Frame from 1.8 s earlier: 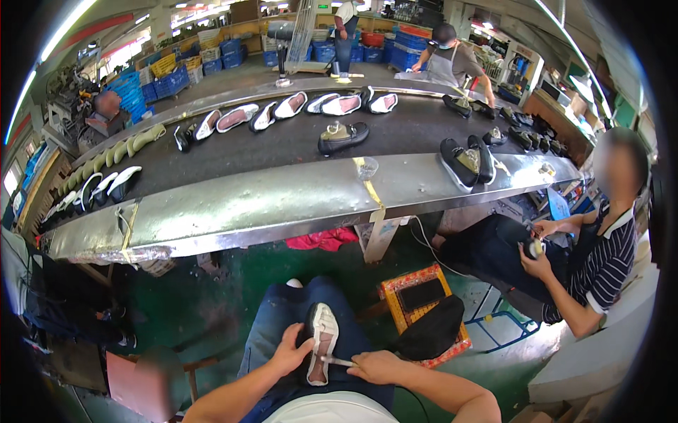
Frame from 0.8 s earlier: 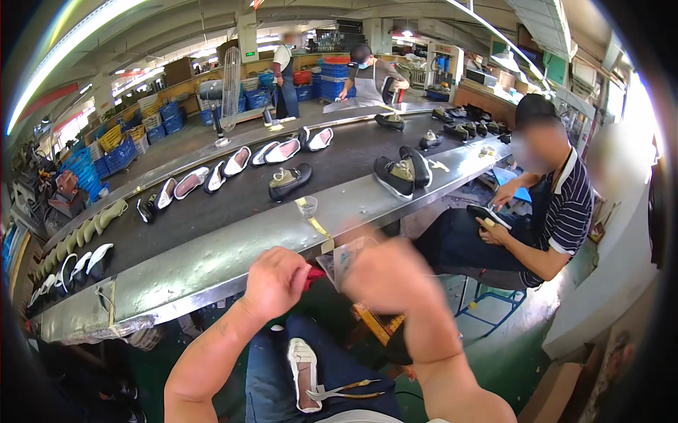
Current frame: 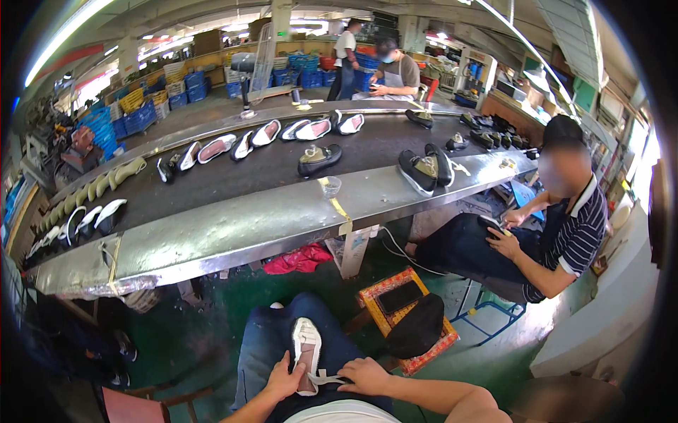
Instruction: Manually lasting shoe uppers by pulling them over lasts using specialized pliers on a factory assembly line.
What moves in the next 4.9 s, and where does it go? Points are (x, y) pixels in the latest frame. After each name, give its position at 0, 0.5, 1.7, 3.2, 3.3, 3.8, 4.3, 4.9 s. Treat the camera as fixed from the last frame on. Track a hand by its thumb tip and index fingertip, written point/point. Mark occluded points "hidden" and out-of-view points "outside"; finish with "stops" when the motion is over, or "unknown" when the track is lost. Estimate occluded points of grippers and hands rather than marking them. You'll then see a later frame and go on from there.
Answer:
metal lasting pliers: (335, 380) (353, 365) (327, 352) (371, 222) (377, 188) (382, 173) (384, 174) (375, 179)
black loafer on a green last: (306, 355) (316, 349) (314, 348) (272, 210) (283, 193) (320, 146) (336, 147) (336, 147)
left hand: (305, 366)/(284, 352) (312, 373)/(306, 366) (320, 365)/(293, 346) (253, 220)/(282, 219) (262, 201)/(286, 205) (307, 158)/(302, 157) (290, 149)/(279, 144) (294, 132)/(280, 132)
right hand: (341, 390)/(340, 375) (363, 379)/(363, 375) (332, 357)/(342, 353) (378, 239)/(385, 235) (380, 205)/(388, 201) (384, 186)/(394, 183) (387, 188)/(396, 184) (381, 191)/(390, 184)

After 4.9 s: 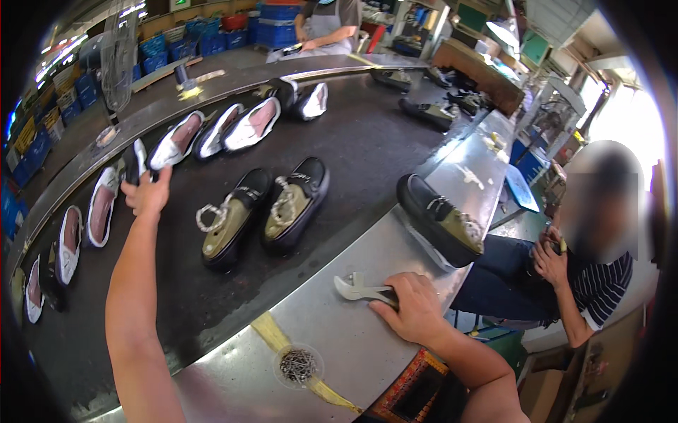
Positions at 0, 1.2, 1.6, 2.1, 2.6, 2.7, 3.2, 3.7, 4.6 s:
metal lasting pliers: (367, 292) (353, 291) (353, 273) (365, 344) outside outside outside outside outside
black loafer on a green last: (176, 141) (185, 167) (148, 349) outside outside outside outside outside outside
black loafer on a green last: (133, 164) (153, 163) (113, 326) outside stops
left hand: (171, 165)/(151, 168) (174, 189)/(157, 194) (116, 389)/(113, 388) outside outside outside outside outside outside
right hand: (379, 306)/(395, 286) (371, 315)/(385, 294) (370, 308)/(386, 292) (377, 408)/(385, 396) outside outside outside outside outside

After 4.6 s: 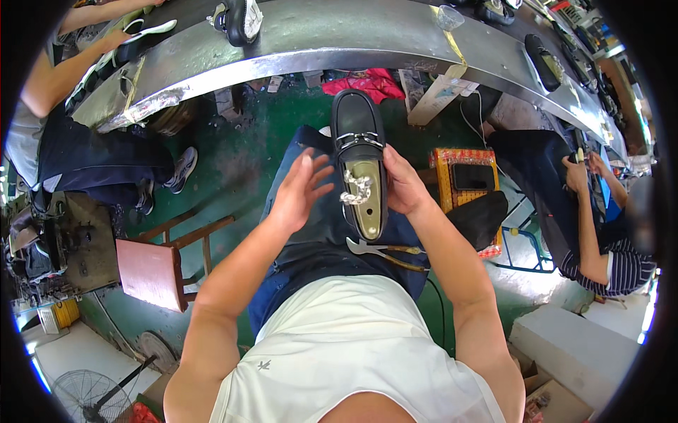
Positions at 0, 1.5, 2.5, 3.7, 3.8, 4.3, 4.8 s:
metal lasting pliers: (383, 252) (383, 252) (383, 252) (383, 252) (383, 252) (380, 249) (428, 240)
black loafer on a green last: (360, 164) (362, 197) (377, 207) (373, 186) (381, 175) (356, 163) (357, 209)
left hand: (316, 167)/(321, 149) (345, 171)/(362, 180) (363, 160)/(379, 169) (356, 145)/(366, 148) (364, 185)/(358, 150) (357, 177)/(334, 128) (343, 205)/(351, 198)
right hand: (386, 150)/(364, 146) (375, 191)/(363, 199) (390, 198)/(386, 204) (370, 213)/(383, 165) (375, 201)/(389, 152) (388, 277)/(394, 253) (429, 278)/(419, 262)

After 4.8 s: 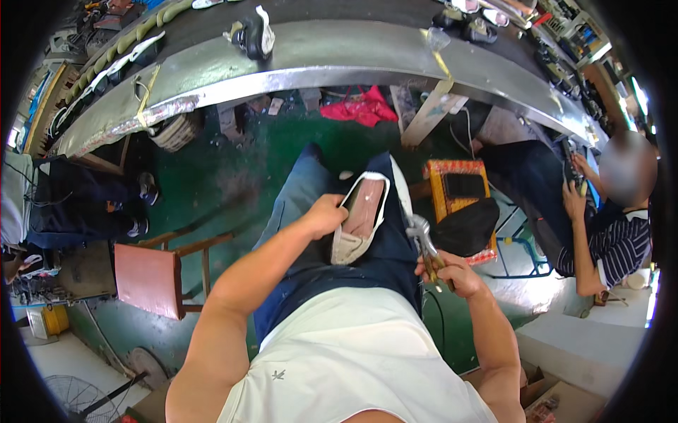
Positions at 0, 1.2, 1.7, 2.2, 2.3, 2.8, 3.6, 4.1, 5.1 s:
metal lasting pliers: (426, 247) (381, 249) (391, 229) (378, 211) (381, 214) (369, 245) (404, 240) (388, 239) (376, 236)
black loafer on a green last: (359, 217) (362, 215) (367, 215) (363, 213) (361, 218) (364, 216) (344, 225) (367, 221) (362, 215)
left hand: (347, 212)/(354, 207) (335, 214)/(338, 212) (356, 228)/(360, 207) (352, 231)/(347, 207) (348, 232)/(336, 214) (356, 260)/(340, 212) (365, 203)/(356, 186) (355, 226)/(355, 223) (358, 218)/(349, 192)
right hand: (430, 275)/(420, 262) (391, 262)/(394, 249) (403, 237)/(409, 231) (389, 218)/(397, 223) (389, 221)/(394, 229) (376, 253)/(384, 251) (401, 257)/(400, 249) (402, 251)/(404, 240) (379, 242)/(382, 248)

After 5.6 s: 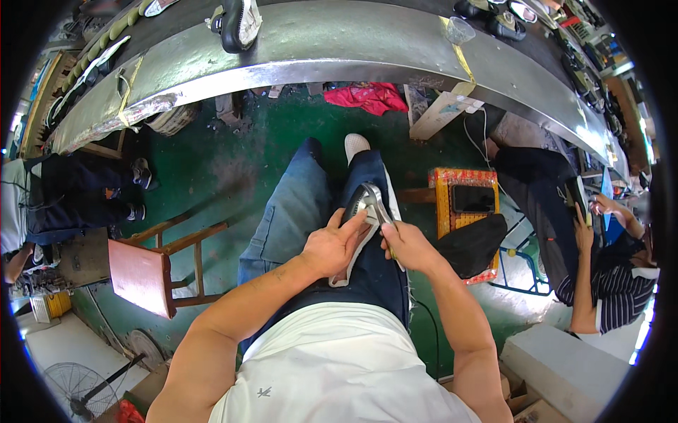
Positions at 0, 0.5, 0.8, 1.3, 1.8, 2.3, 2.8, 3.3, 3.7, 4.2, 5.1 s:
metal lasting pliers: (381, 215) (374, 216) (371, 238) (389, 244) (392, 243) (395, 226) (401, 186) (423, 165) (427, 209) (382, 240) (377, 225)
black loafer on a green last: (355, 233) (354, 232) (351, 234) (343, 227) (336, 151) outside outside outside stops
black loafer on a green last: (238, 24) (238, 24) (238, 24) (238, 24) (238, 24) (238, 24) (238, 24) (238, 30) (221, 56) (317, 223) (348, 261)
left hand: (355, 235)/(360, 210) (352, 239)/(334, 203) (342, 266)/(332, 222) (345, 224)/(334, 208) (295, 126)/(359, 141) outside outside (250, 6)/outside (207, 23)/(225, 23) (313, 193)/(311, 164) (351, 303)/(341, 220)
right hand: (387, 224)/(388, 243) (378, 234)/(384, 246) (374, 255)/(387, 255) (394, 254)/(384, 263) (397, 247)/(385, 260) (401, 230)/(387, 245) (396, 201)/(405, 204) (426, 185)/(434, 177) (426, 231)/(434, 225) (381, 265)/(382, 258) (360, 256)/(363, 231)

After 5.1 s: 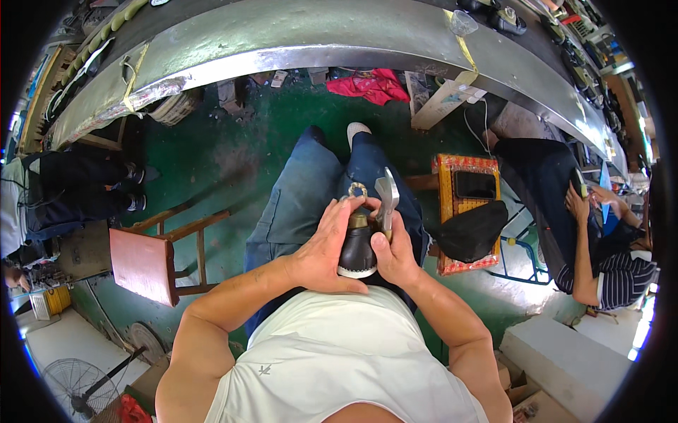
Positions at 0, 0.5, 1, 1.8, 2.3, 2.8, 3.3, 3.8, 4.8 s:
metal lasting pliers: (387, 205) (392, 202) (416, 164) (400, 129) (376, 238) (365, 227) (371, 224) (385, 200) (355, 200)
black loafer on a green last: (358, 241) (359, 238) (369, 203) (359, 183) (353, 213) (351, 215) (353, 200) (357, 203) (353, 208)
left hand: (361, 283)/(354, 198) (359, 221)/(373, 206) (363, 238)/(356, 177) (356, 191)/(348, 162) (349, 248)/(336, 204) (323, 199)/(344, 203) (326, 194)/(332, 194) (350, 210)/(352, 185) (340, 223)/(327, 203)
right hand: (371, 234)/(373, 212) (371, 226)/(375, 209) (395, 183)/(391, 175) (375, 164)/(394, 142) (397, 259)/(391, 234) (383, 254)/(389, 246) (382, 246)/(387, 231) (392, 221)/(395, 220) (363, 218)/(372, 219)

